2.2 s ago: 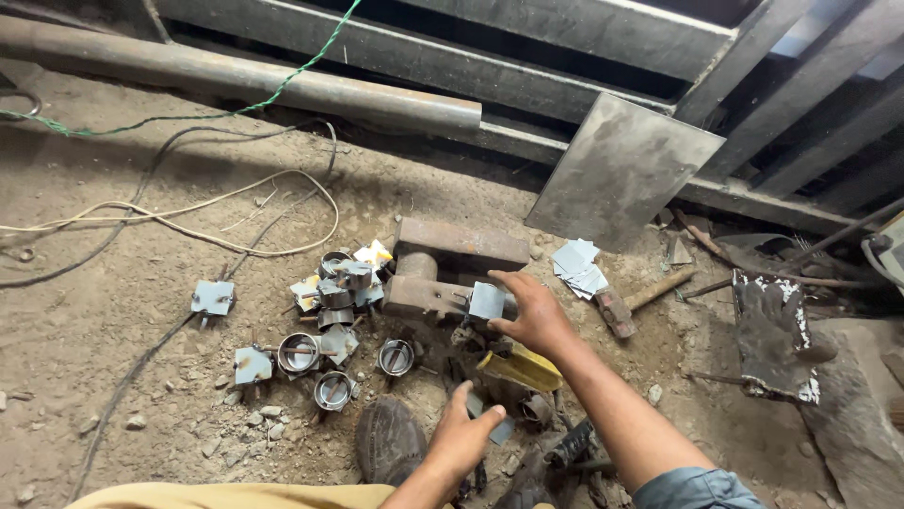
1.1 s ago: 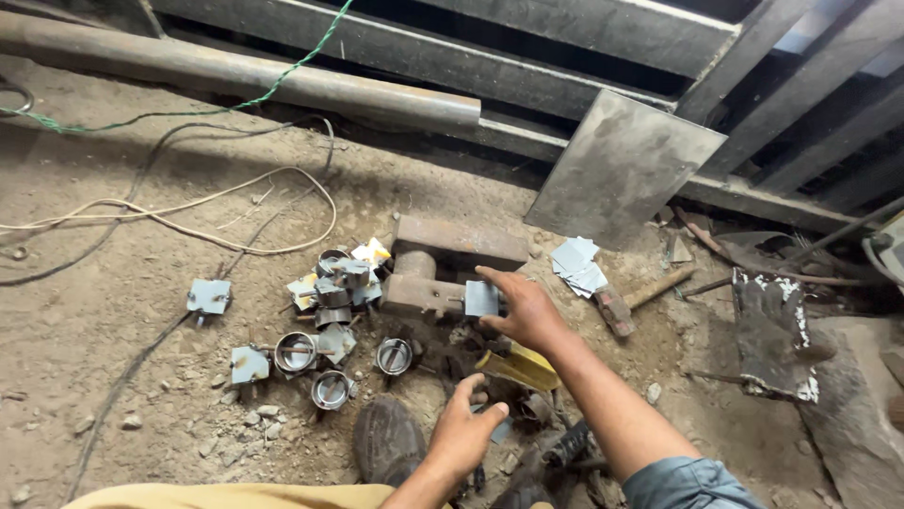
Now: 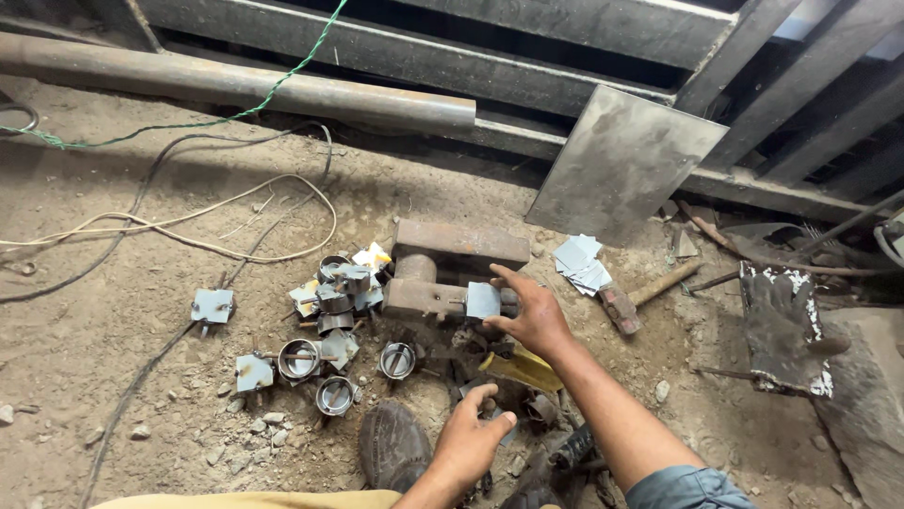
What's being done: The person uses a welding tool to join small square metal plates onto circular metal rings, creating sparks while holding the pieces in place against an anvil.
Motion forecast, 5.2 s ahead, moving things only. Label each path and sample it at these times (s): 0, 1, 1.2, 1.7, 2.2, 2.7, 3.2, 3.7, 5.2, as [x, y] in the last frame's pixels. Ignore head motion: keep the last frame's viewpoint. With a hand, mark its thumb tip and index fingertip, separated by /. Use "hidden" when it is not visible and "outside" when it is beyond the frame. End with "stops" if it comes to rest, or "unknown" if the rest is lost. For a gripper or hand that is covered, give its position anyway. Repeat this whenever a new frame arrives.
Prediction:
yellow and black welding electrode holder: [575, 448] [583, 435] [594, 428] [693, 401] [646, 395] [637, 394] [635, 395] [629, 395] [595, 410]
left hand: [511, 418]/[493, 389] [506, 420]/[491, 390] [500, 420]/[487, 392] [489, 405]/[480, 373] [486, 339]/[475, 276] [481, 333]/[469, 282] [479, 337]/[466, 285] [478, 335]/[466, 284] [486, 363]/[480, 308]
right hand: [487, 326]/[494, 264] [600, 408]/[599, 427] [604, 396]/[591, 410] [679, 400]/[693, 396] [600, 398]/[633, 388] [591, 400]/[629, 382] [587, 402]/[623, 383] [584, 403]/[622, 384] [560, 421]/[583, 404]

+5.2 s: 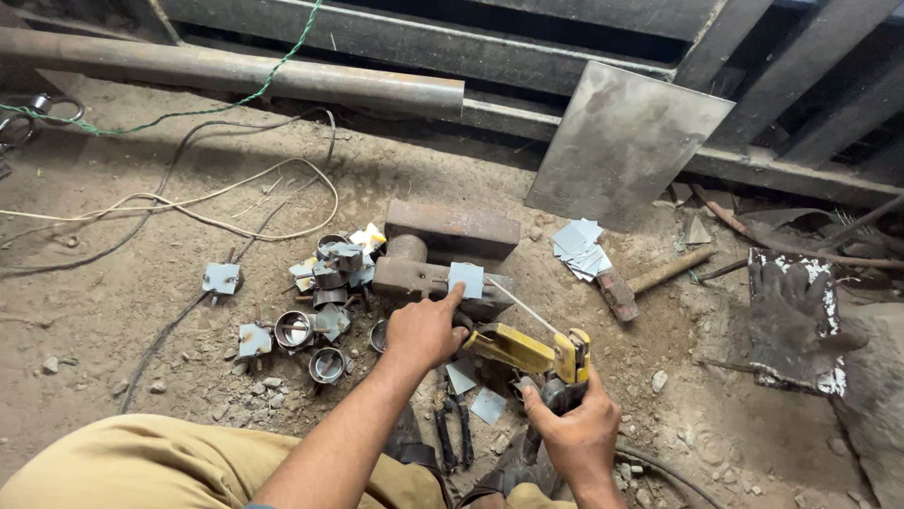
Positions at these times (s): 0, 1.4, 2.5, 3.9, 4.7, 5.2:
yellow and black welding electrode holder: [564, 379] [563, 380] [561, 380] [575, 380] [539, 347] [546, 351]
left hand: [465, 336]/[460, 283] [447, 335]/[459, 283] stops
right hand: [528, 388]/[554, 373] [526, 389]/[553, 374] [524, 390]/[554, 372] [534, 389]/[564, 373] [506, 359]/[532, 339] [510, 364]/[536, 350]

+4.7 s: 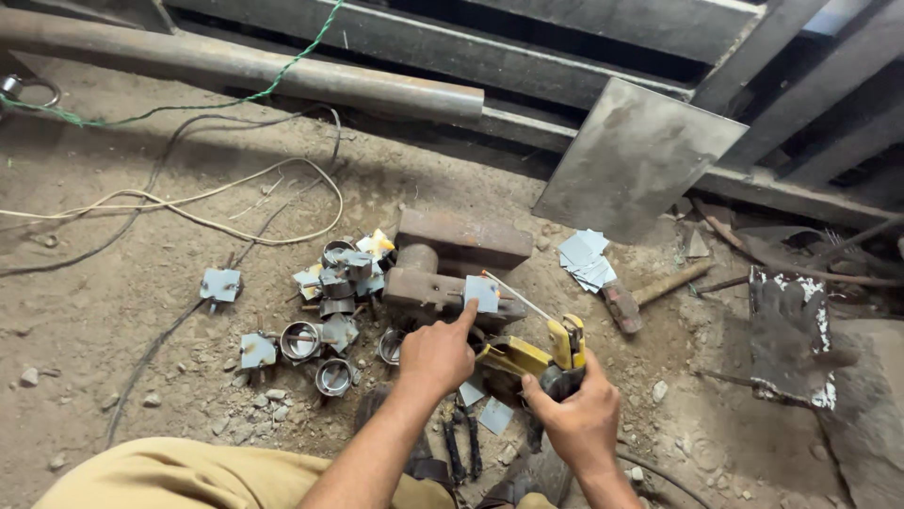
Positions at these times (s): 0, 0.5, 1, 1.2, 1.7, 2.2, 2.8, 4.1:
left hand: [461, 352]/[472, 299] [460, 349]/[470, 305] [460, 349]/[470, 302] [463, 346]/[468, 313] [467, 348]/[462, 341] [458, 352]/[469, 305] stops

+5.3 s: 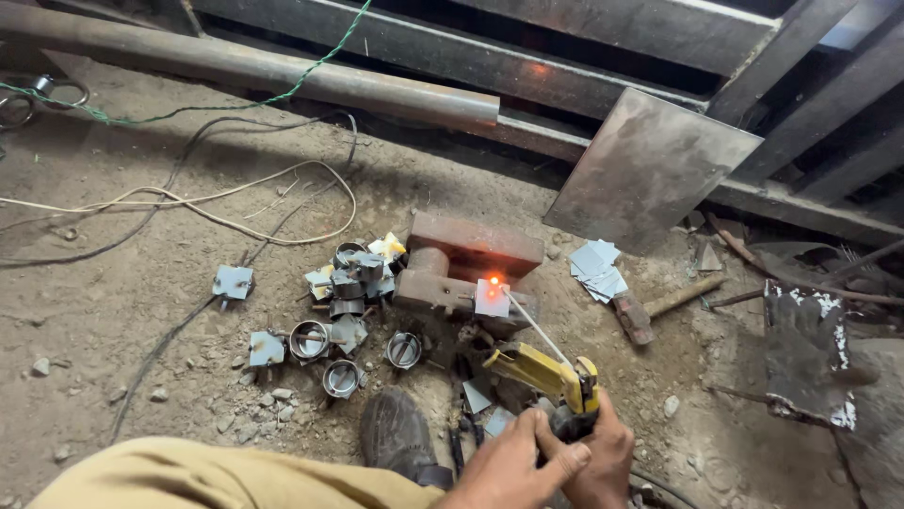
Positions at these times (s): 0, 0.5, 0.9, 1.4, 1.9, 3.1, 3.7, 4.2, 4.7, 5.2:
yellow and black welding electrode holder: [579, 402] [564, 404] [560, 403] [563, 402] [585, 411] [583, 414] [661, 396] [628, 432] [598, 430] [614, 431]
left hand: [579, 453]/[542, 423] [582, 451]/[537, 425] [582, 448]/[530, 418] [581, 451]/[537, 424] [598, 467]/[562, 439] [602, 477]/[566, 448] [617, 497]/[578, 416] outside/[589, 462] outside/[521, 461] [476, 389]/[461, 346]
right hand: [537, 414]/[569, 400] [535, 414]/[564, 394] [529, 418]/[561, 397] [531, 421]/[558, 393] [552, 428]/[580, 401] [554, 438]/[578, 409] [631, 386]/[660, 389] [644, 398]/[637, 405] [633, 392]/[633, 390] [585, 407]/[588, 390]

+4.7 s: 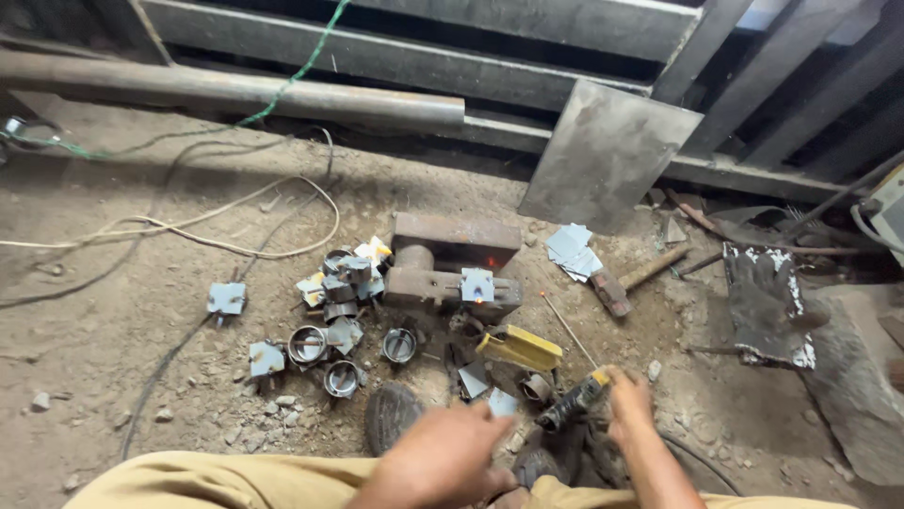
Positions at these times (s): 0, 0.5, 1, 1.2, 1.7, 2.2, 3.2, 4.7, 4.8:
square metal plate on a ring with a rod: [477, 286] [477, 286] [477, 286] [477, 286] [477, 286] [477, 286] [350, 274] [322, 310] [322, 310]
rusty metal ring with a cross rod: [535, 387] [535, 387] [535, 387] [535, 387] [535, 387] [535, 387] hidden [513, 353] [496, 344]
left hand: [504, 482]/[499, 431] [449, 369]/[432, 332] [444, 361]/[427, 328] [445, 363]/[427, 326] [448, 366]/[428, 328] [452, 381]/[437, 350] [470, 435]/[462, 409] [470, 390]/[463, 356] [474, 361]/[461, 330]
right hand: [607, 361]/[607, 360] [555, 376]/[557, 360] [500, 437]/[511, 430] [486, 433]/[501, 429] [534, 383]/[530, 368] [520, 310]/[525, 301] [393, 249]/[387, 234] [520, 356]/[529, 345] [508, 348]/[515, 335]

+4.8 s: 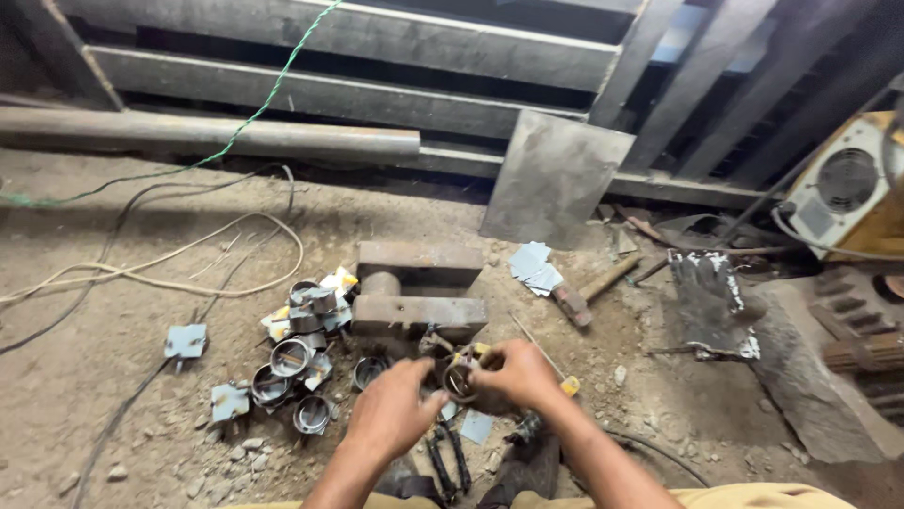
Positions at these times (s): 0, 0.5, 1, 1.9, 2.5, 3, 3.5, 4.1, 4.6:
rusty metal ring with a cross rod: [462, 379] [433, 366] [426, 367] [458, 359] [474, 383] [471, 376] stops
small square metal plate: hidden hidden [524, 261] [526, 328] [494, 378] stops
left hand: [442, 399]/[427, 368] [425, 369]/[427, 361] [413, 371]/[418, 357] [433, 360]/[460, 362] [478, 403]/[482, 379] [480, 409]/[483, 365] [477, 405]/[480, 357] stops
right hand: [475, 382]/[480, 368] [488, 321]/[489, 324] [508, 282]/[515, 260] [539, 370]/[536, 330] [500, 413]/[506, 364] [495, 414]/[509, 371] [494, 415]/[508, 377] stops

